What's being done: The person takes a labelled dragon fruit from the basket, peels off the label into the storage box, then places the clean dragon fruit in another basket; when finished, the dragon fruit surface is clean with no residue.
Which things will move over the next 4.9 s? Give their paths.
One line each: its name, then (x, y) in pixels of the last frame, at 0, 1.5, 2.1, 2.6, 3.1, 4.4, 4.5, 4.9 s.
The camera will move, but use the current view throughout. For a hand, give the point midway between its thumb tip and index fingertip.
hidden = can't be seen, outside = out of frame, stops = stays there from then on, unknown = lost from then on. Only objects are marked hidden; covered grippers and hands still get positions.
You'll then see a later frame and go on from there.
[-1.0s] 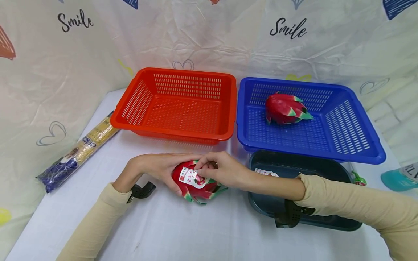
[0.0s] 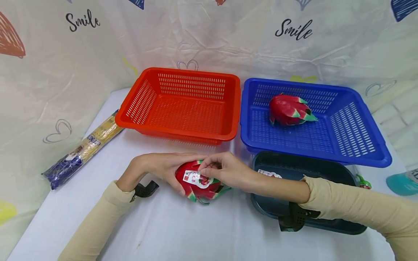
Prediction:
white and red fruit label: (198, 178) (199, 179) (200, 179) (201, 180) (202, 181) (263, 185) (273, 185) (286, 195)
right hand: (206, 172) (205, 172) (206, 171) (207, 173) (208, 175) (267, 175) (275, 176) (283, 184)

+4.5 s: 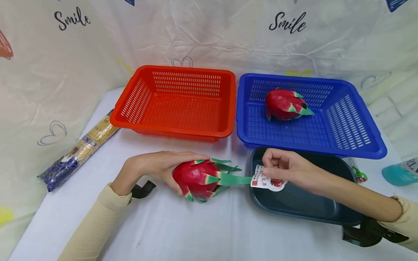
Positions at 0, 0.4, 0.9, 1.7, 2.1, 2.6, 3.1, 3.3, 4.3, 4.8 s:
white and red fruit label: (269, 181) (282, 190) (276, 196) (277, 203) stops
right hand: (271, 172) (279, 179) (276, 188) (280, 201) (281, 201) (282, 199) (289, 183) (300, 171) (380, 128) (379, 127)

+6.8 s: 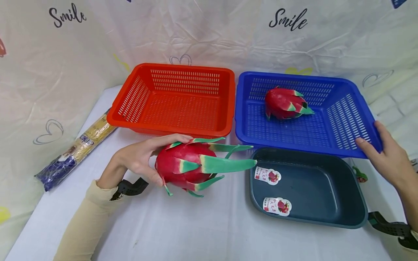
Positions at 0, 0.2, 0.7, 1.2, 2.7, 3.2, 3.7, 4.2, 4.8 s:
red dragon fruit with long green leaves: (188, 165) (188, 163) (204, 162) (250, 125) (310, 119) (301, 126) (296, 129) stops
left hand: (183, 163) (184, 162) (201, 162) (252, 122) (319, 117) (312, 126) (307, 125) (309, 122) (312, 117)

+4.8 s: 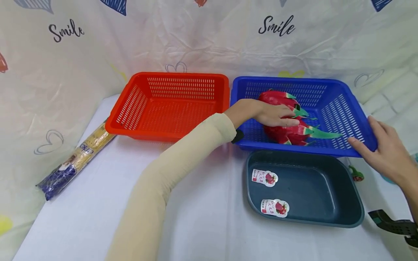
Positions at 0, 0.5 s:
left hand: (304, 119) (292, 111)
right hand: (368, 129) (344, 124)

